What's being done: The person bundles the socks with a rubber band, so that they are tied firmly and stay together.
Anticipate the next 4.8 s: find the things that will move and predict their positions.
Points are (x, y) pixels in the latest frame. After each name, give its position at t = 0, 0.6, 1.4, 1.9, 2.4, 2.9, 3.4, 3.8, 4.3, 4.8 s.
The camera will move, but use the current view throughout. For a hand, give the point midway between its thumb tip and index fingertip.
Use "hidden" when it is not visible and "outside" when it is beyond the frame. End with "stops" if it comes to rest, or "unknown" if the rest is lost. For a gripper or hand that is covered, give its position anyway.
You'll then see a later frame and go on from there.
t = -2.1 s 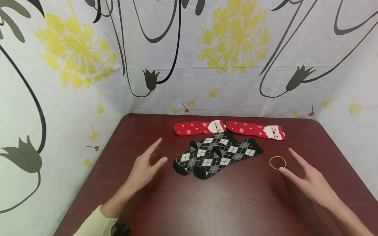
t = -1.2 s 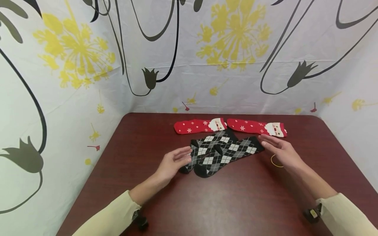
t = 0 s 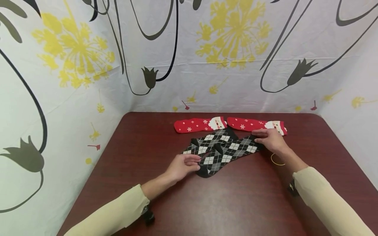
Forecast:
black and grey argyle sock: (229, 153) (230, 154) (231, 158) (230, 173) (223, 183) (221, 186) stops
left hand: (204, 163) (205, 167) (202, 168) (195, 176) (187, 183) (183, 182) (184, 180) (184, 180) (181, 177) (176, 167)
right hand: (256, 136) (256, 137) (265, 143) (271, 162) (267, 177) (266, 182) (266, 184) (268, 183) (269, 177) (268, 160)

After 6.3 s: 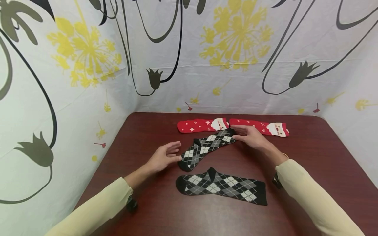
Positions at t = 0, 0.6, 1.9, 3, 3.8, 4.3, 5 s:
black and grey argyle sock: (207, 146) (207, 146) (209, 148) (223, 157) (223, 184) stops
left hand: (184, 150) (186, 153) (187, 154) (192, 154) (191, 176) stops
right hand: (235, 131) (231, 131) (237, 136) (263, 155) (267, 183) (265, 186) (262, 186)

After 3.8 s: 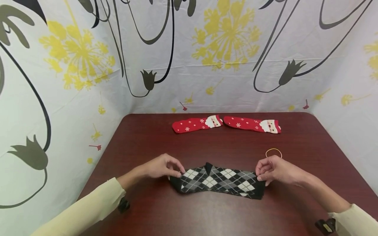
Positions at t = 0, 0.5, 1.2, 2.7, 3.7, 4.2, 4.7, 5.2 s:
black and grey argyle sock: (218, 180) (217, 182) (217, 182) (220, 164) (220, 168) stops
left hand: (186, 174) (187, 176) (186, 175) (189, 159) (190, 162) (189, 164) (189, 163) (189, 159)
right hand: (260, 178) (258, 181) (255, 181) (260, 160) (257, 163) (256, 162) (255, 162) (256, 158)

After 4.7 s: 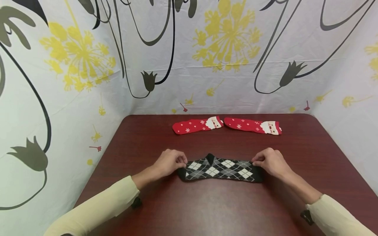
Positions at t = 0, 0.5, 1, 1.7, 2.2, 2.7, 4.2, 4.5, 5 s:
red Santa sock: (198, 125) (198, 125) (198, 125) (198, 125) (198, 125) (198, 125) (197, 124) (199, 124) (206, 130)
left hand: (190, 165) (189, 161) (184, 148) (175, 127) (173, 122) (176, 126) (176, 123) (177, 122) (183, 127)
right hand: (256, 163) (256, 160) (248, 144) (233, 122) (226, 115) (224, 118) (224, 118) (226, 117) (234, 121)

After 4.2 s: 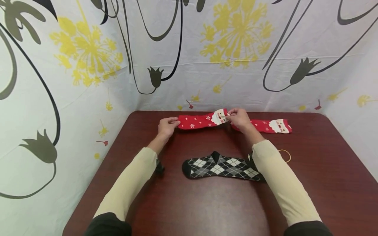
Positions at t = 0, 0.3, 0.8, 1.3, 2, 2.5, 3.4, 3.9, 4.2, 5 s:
red Santa sock: (203, 121) (205, 122) (212, 128) (220, 136) (227, 157) (232, 168) stops
left hand: (182, 120) (183, 119) (189, 124) (196, 134) (200, 152) (205, 161) (205, 163) (205, 164) (204, 165) (203, 156)
right hand: (231, 116) (233, 115) (241, 119) (254, 128) (265, 152) (269, 167) (270, 169) (270, 171) (270, 172) (271, 164)

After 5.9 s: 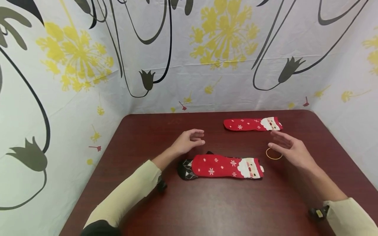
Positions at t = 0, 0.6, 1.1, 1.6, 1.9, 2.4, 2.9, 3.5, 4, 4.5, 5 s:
red Santa sock: (253, 125) (253, 125) (253, 125) (254, 125) (253, 124) (253, 132) (250, 138) (250, 140) (244, 140) (235, 144) (229, 149)
left hand: (208, 137) (214, 124) (225, 119) (229, 118) (231, 119) (232, 124) (235, 132) (232, 137) (226, 136) (215, 136) (207, 141)
right hand: (274, 138) (283, 121) (289, 114) (290, 116) (286, 119) (279, 124) (276, 128) (278, 129) (274, 133) (268, 139) (264, 144)

